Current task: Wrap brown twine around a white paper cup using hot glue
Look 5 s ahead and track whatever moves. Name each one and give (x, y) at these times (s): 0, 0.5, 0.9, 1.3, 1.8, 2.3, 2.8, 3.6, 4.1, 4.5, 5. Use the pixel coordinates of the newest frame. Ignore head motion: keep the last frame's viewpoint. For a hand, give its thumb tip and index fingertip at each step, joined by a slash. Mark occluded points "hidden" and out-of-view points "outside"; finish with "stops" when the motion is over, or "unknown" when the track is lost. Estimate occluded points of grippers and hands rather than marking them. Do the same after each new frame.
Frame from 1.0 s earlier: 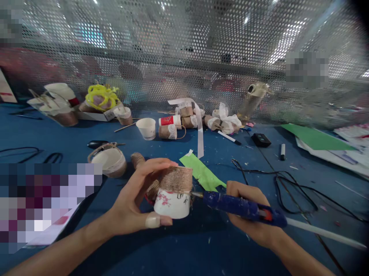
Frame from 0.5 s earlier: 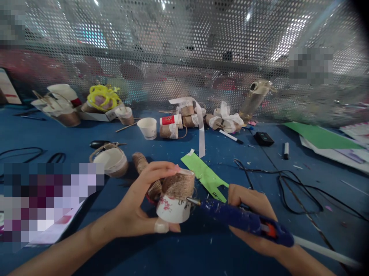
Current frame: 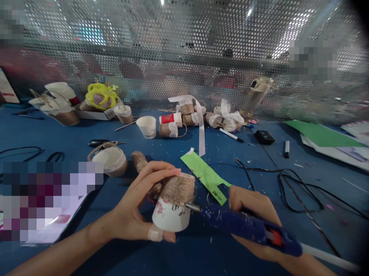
white paper cup wrapped in twine: (174, 203) (171, 202) (172, 202) (173, 202) (172, 204) (169, 205) (167, 205) (172, 204) (170, 203) (170, 206) (167, 201)
blue hot glue gun: (247, 228) (248, 226) (245, 229) (245, 230) (245, 232) (246, 232) (247, 232) (244, 232) (238, 229) (235, 230) (237, 224)
left hand: (173, 243)/(178, 173) (166, 242)/(171, 172) (175, 245)/(176, 174) (173, 244)/(174, 174) (177, 248)/(177, 174) (168, 252)/(172, 175) (162, 248)/(170, 172) (175, 248)/(176, 176) (180, 238)/(182, 175) (180, 236)/(185, 178) (177, 244)/(178, 169)
right hand: (229, 225)/(244, 223) (229, 222)/(244, 220) (229, 224)/(242, 224) (228, 222)/(242, 222) (227, 225)/(241, 225) (228, 225)/(242, 225) (228, 225)/(242, 223) (230, 225)/(240, 225) (227, 222)/(238, 224) (226, 224)/(235, 225) (226, 221)/(238, 223)

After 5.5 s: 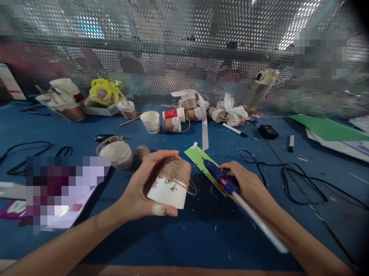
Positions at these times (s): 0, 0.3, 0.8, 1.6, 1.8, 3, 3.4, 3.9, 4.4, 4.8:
white paper cup wrapped in twine: (171, 182) (177, 192) (179, 202) (182, 211) (181, 204) (182, 200) (181, 202) (183, 204) (184, 207) (183, 209)
blue hot glue gun: (222, 179) (213, 175) stops
brown twine strand: (194, 189) hidden hidden (200, 215) (202, 208) (204, 203) (203, 202) (202, 205) (203, 207) (203, 209)
left hand: (173, 221)/(173, 154) (184, 237)/(180, 165) (188, 246)/(186, 175) (189, 254)/(189, 183) (189, 243)/(188, 179) (194, 232)/(196, 177) (195, 243)/(190, 175) (191, 250)/(184, 178) (194, 250)/(184, 180) (191, 260)/(181, 183)
right hand: (227, 185)/(220, 173) (223, 185)/(214, 174) (197, 226)/(197, 209) (196, 228)/(197, 222) (205, 222)/(209, 220) (216, 204)/(218, 212) (207, 201)/(213, 211) (204, 205)/(209, 213) (203, 204)/(210, 214) (200, 210)/(210, 215)

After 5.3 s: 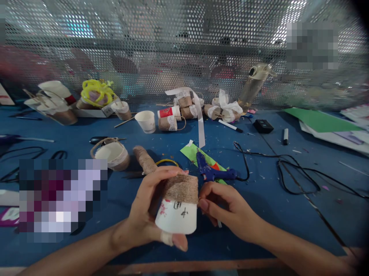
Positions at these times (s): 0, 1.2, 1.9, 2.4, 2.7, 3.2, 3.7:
white paper cup wrapped in twine: (179, 203) (182, 198) (188, 196) (181, 199) (173, 201) (167, 197) (159, 186)
blue hot glue gun: (210, 172) (210, 172) (210, 172) (210, 172) (210, 172) (217, 172) (241, 184)
brown twine strand: (198, 202) (199, 200) (204, 197) hidden hidden hidden (192, 185)
left hand: (186, 253)/(172, 174) (191, 234)/(189, 171) (186, 229)/(189, 176) (184, 239)/(185, 172) (171, 251)/(173, 172) (144, 249)/(165, 167) (91, 249)/(151, 159)
right hand: (198, 205)/(204, 210) (199, 199)/(206, 206) (204, 196)/(212, 203) (211, 185)/(216, 187) (223, 179)/(212, 169) (227, 179)/(220, 172) (224, 184)/(231, 188)

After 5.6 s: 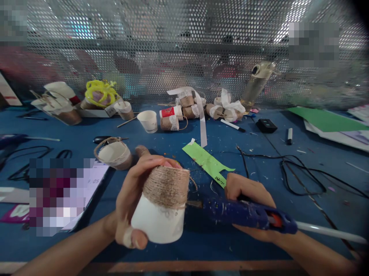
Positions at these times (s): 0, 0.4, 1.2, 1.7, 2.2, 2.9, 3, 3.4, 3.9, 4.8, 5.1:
white paper cup wrapped in twine: hidden hidden (164, 205) (164, 207) (165, 206) (165, 202) (165, 201) stops
right hand: (227, 219)/(241, 212) (228, 219)/(241, 214) (228, 218)/(242, 214) (228, 218)/(244, 216) (227, 214)/(245, 216) (225, 210)/(244, 215) (225, 209)/(244, 214) (225, 205)/(244, 214) (224, 208)/(242, 213) stops

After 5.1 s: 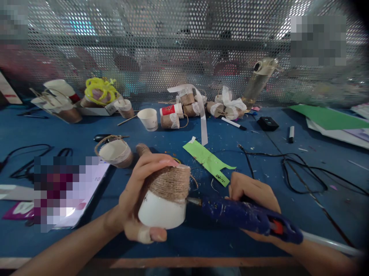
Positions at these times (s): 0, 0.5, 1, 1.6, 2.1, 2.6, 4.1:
left hand: outside/(169, 164) (164, 252)/(170, 165) (148, 242)/(172, 164) (170, 259)/(176, 166) (149, 273)/(171, 167) (125, 265)/(167, 165) (127, 218)/(162, 164)
right hand: (228, 206)/(243, 211) (228, 205)/(244, 212) (228, 206)/(243, 212) (227, 198)/(244, 212) (226, 196)/(241, 210) (226, 198)/(240, 210) (227, 199)/(242, 212)

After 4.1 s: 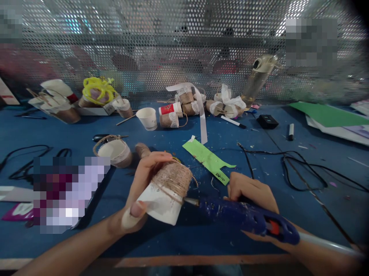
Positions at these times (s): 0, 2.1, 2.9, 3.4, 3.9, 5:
white paper cup wrapped in twine: (167, 191) (166, 190) (175, 197) (173, 194) (183, 201) (175, 188)
blue hot glue gun: (246, 217) (243, 219) (246, 218) (218, 167) stops
brown twine strand: (196, 182) (196, 182) hidden hidden hidden (203, 199)
left hand: (127, 218)/(162, 163) (136, 206)/(167, 161) (167, 240)/(176, 168) (178, 239)/(171, 166) (185, 258)/(172, 172) (185, 227)/(181, 167)
right hand: (227, 198)/(242, 210) (225, 195)/(238, 208) (228, 197)/(242, 209) (224, 175)/(219, 161) (206, 211)/(202, 178) (214, 211)/(211, 212)

